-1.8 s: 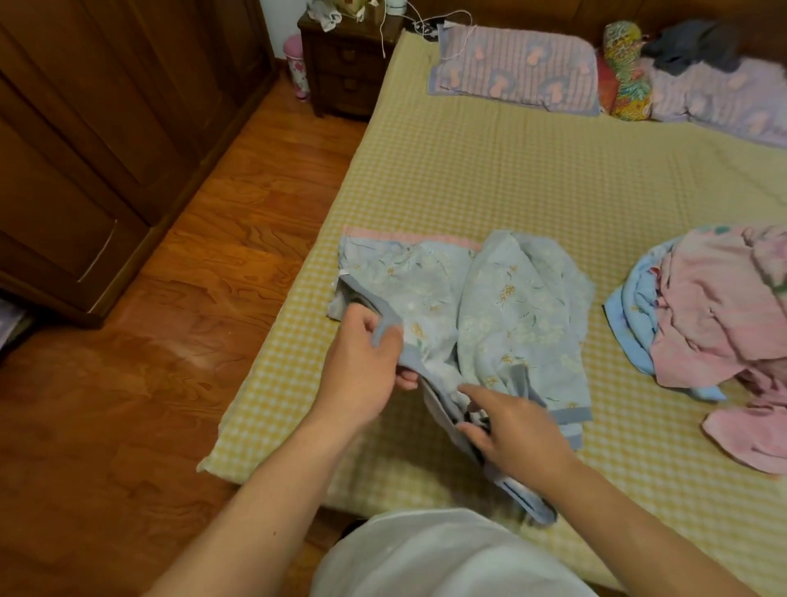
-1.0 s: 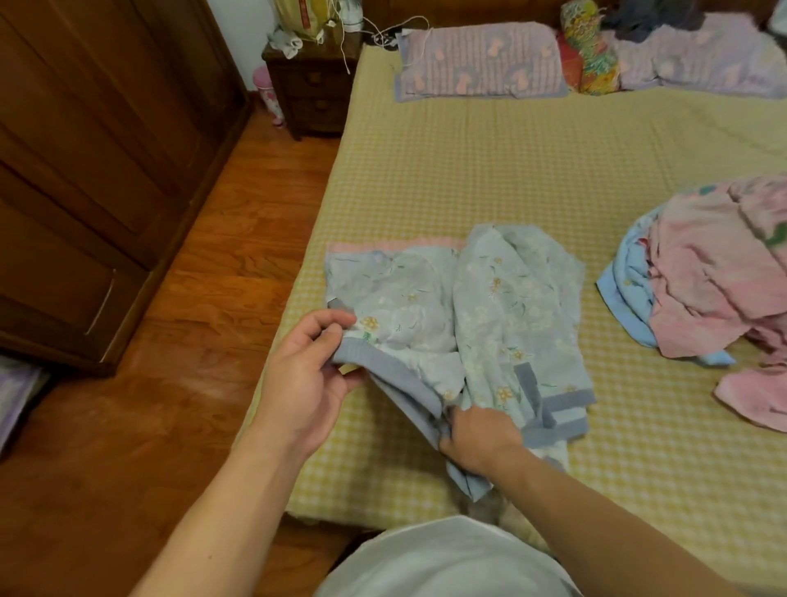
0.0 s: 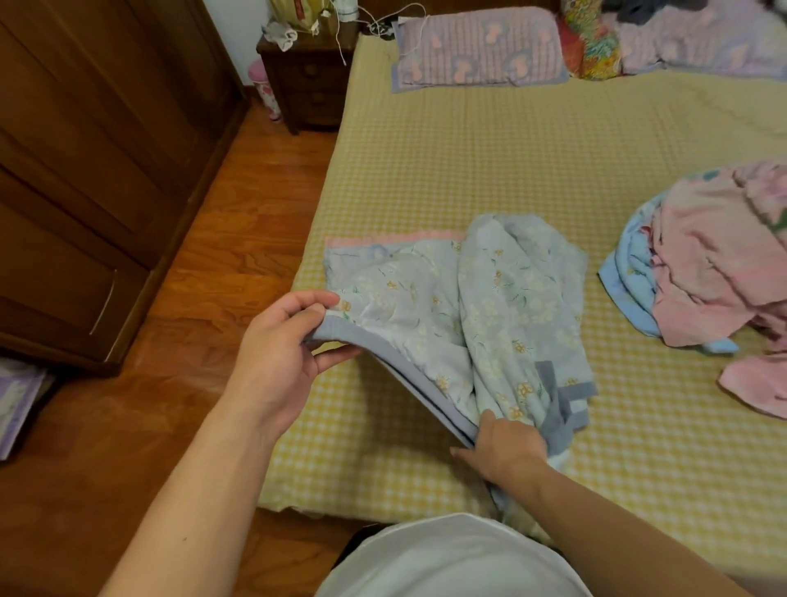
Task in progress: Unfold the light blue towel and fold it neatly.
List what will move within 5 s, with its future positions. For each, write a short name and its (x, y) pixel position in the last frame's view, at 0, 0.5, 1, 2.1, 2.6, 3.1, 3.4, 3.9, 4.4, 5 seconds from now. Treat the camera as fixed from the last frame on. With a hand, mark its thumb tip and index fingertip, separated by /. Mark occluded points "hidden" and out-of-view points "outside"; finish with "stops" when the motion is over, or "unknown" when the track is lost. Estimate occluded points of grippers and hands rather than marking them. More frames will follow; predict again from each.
light blue floral towel with grey-blue trim: (467, 330) (456, 308) (455, 356) (442, 350) (446, 352) (475, 341) (477, 346) (490, 343) (498, 349) (495, 352)
left hand: (322, 311)/(339, 303) (256, 396)/(275, 385) (265, 476)/(286, 469) (336, 494)/(358, 484) (390, 510)/(405, 492) (453, 511)/(452, 496) (529, 487)/(521, 473) (504, 512)/(515, 485) (516, 513)/(523, 485) (521, 514)/(524, 495)
right hand: (453, 444)/(488, 430) (551, 368)/(548, 360) (547, 523)/(518, 493) (507, 509)/(486, 494) (569, 512)/(538, 478) (676, 414)/(686, 415) (559, 411)/(544, 377) (750, 394)/(751, 393) (635, 455)/(596, 424) (683, 488)/(648, 466)

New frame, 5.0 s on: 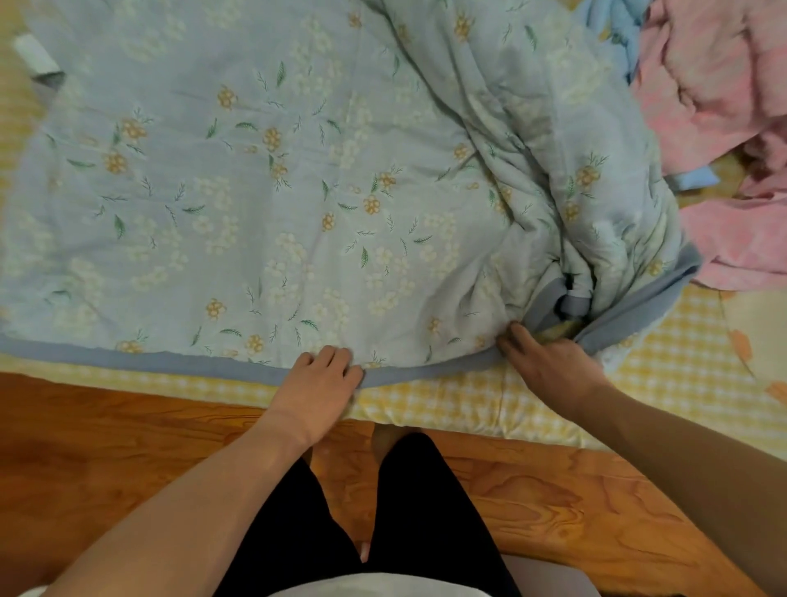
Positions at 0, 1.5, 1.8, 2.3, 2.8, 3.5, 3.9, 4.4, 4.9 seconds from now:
light blue floral towel with grey-blue trim: (338, 172) (354, 156) (360, 161) (365, 178) (371, 182) (368, 181) (344, 180) (131, 164) (152, 190)
left hand: (334, 399)/(348, 374) (296, 345)/(303, 344) (291, 361)/(298, 359) (345, 406)/(351, 385) (307, 425)/(337, 387) (336, 396)/(353, 366) (344, 389)/(348, 387) outside (28, 318)/(20, 326)
right hand: (547, 371)/(517, 342) (600, 310)/(595, 276) (629, 304)/(629, 295) (607, 332)/(602, 308) (614, 348)/(605, 312) (627, 335)/(632, 334) (683, 279)/(686, 315) outside (124, 322)/(126, 343)

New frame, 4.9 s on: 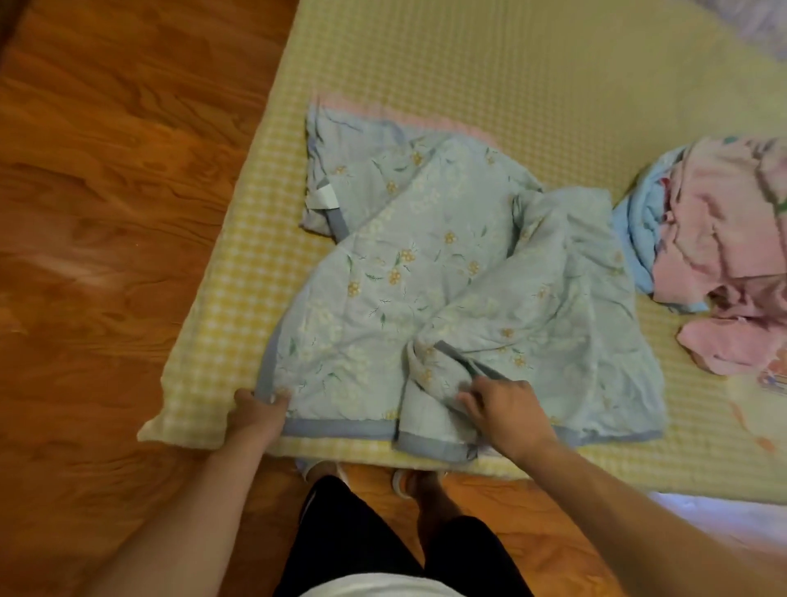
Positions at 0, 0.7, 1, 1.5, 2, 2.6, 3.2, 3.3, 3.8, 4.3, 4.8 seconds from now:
light blue floral towel with grey-blue trim: (467, 302) (747, 367) outside (674, 355) (655, 354) (673, 359) outside outside (674, 349) (643, 338) (655, 334)
left hand: (287, 392)/(257, 400) (400, 353)/(369, 323) (532, 429)/(576, 446) (486, 448)/(479, 470) (519, 421)/(520, 426) (511, 393)/(546, 426) (452, 427)/(491, 379) (478, 441)/(517, 381) (493, 464)/(521, 429) (492, 440)/(535, 410) (525, 475)/(503, 344)

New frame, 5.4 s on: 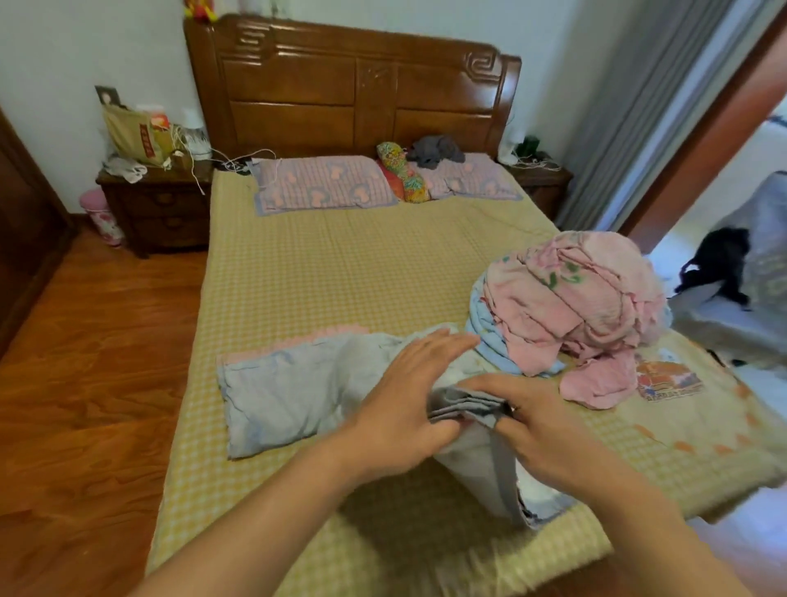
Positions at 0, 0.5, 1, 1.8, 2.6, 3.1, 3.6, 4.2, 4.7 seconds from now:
light blue floral towel with grey-blue trim: (473, 443) (774, 326) (637, 263) (630, 238) (658, 259) (645, 280) (583, 292) (565, 282) (547, 415)
left hand: (468, 420)/(483, 338) (730, 259)/(734, 259) (523, 181)/(503, 172) (598, 237)/(557, 187) (512, 267)/(584, 197) (551, 272)/(536, 288) (460, 216)/(439, 191) (458, 160)/(469, 170) (516, 397)/(509, 368)
right hand: (485, 417)/(445, 397) outside (747, 47)/(732, 37) (642, 44)/(630, 41) outside (736, 6)/(736, 11) (709, 26)/(712, 16) (707, 50)/(688, 78) (556, 356)/(554, 361)

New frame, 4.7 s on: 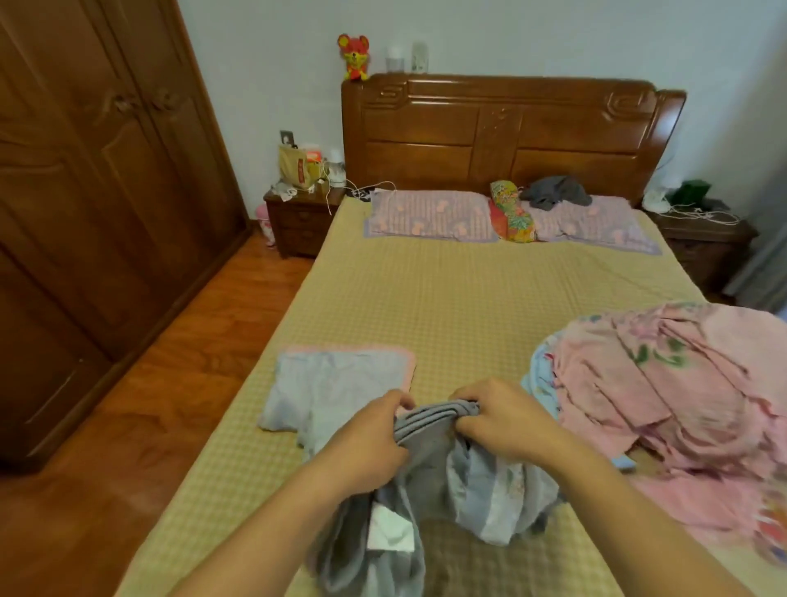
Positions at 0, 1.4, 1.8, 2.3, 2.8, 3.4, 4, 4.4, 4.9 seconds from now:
light blue floral towel with grey-blue trim: (430, 480) (430, 460) (433, 458) (426, 453) (429, 453) (433, 452) (421, 443) (427, 438) (427, 437)
left hand: (405, 449)/(417, 418) (373, 456)/(369, 440) (385, 461)/(379, 463) (412, 471)/(409, 474) (420, 492)/(417, 494) (408, 477)/(402, 478) (447, 463)/(438, 443) (397, 464)/(410, 464) (388, 460)/(398, 472)
right hand: (464, 422)/(463, 427) (473, 388)/(472, 399) (469, 384)/(457, 386) (457, 384)/(445, 385) (453, 390)/(439, 390) (450, 391)/(441, 392) (446, 377)/(441, 380) (451, 365)/(447, 368) (455, 364)/(449, 366)

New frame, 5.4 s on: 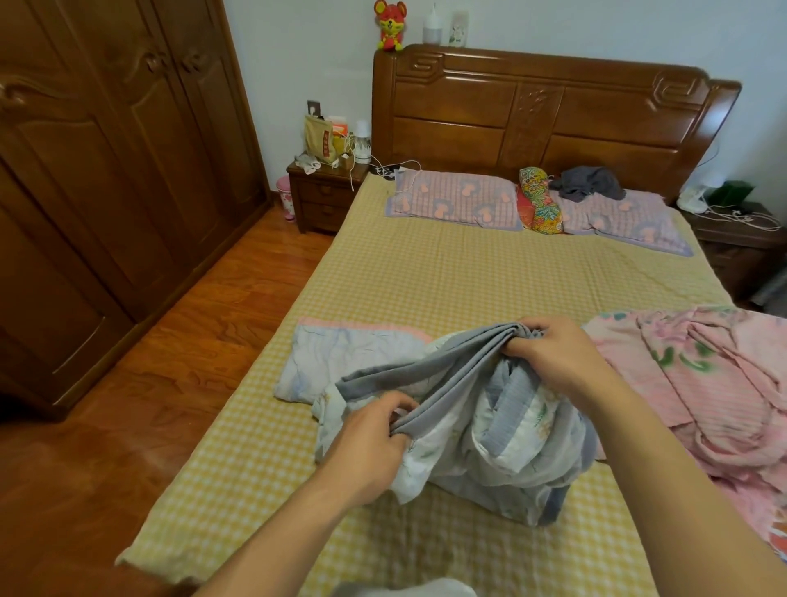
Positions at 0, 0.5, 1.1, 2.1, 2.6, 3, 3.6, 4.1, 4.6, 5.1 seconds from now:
light blue floral towel with grey-blue trim: (457, 416) (474, 430) (469, 447) outside outside (472, 277) (401, 388) (388, 475) (389, 473) (382, 488)
left hand: (406, 431)/(419, 424) (382, 414)/(385, 411) (312, 386)/(318, 390) outside outside (230, 16)/outside (183, 437)/(190, 429) outside outside outside
right hand: (504, 346)/(498, 349) (512, 360)/(501, 362) (535, 403)/(522, 407) outside outside unknown

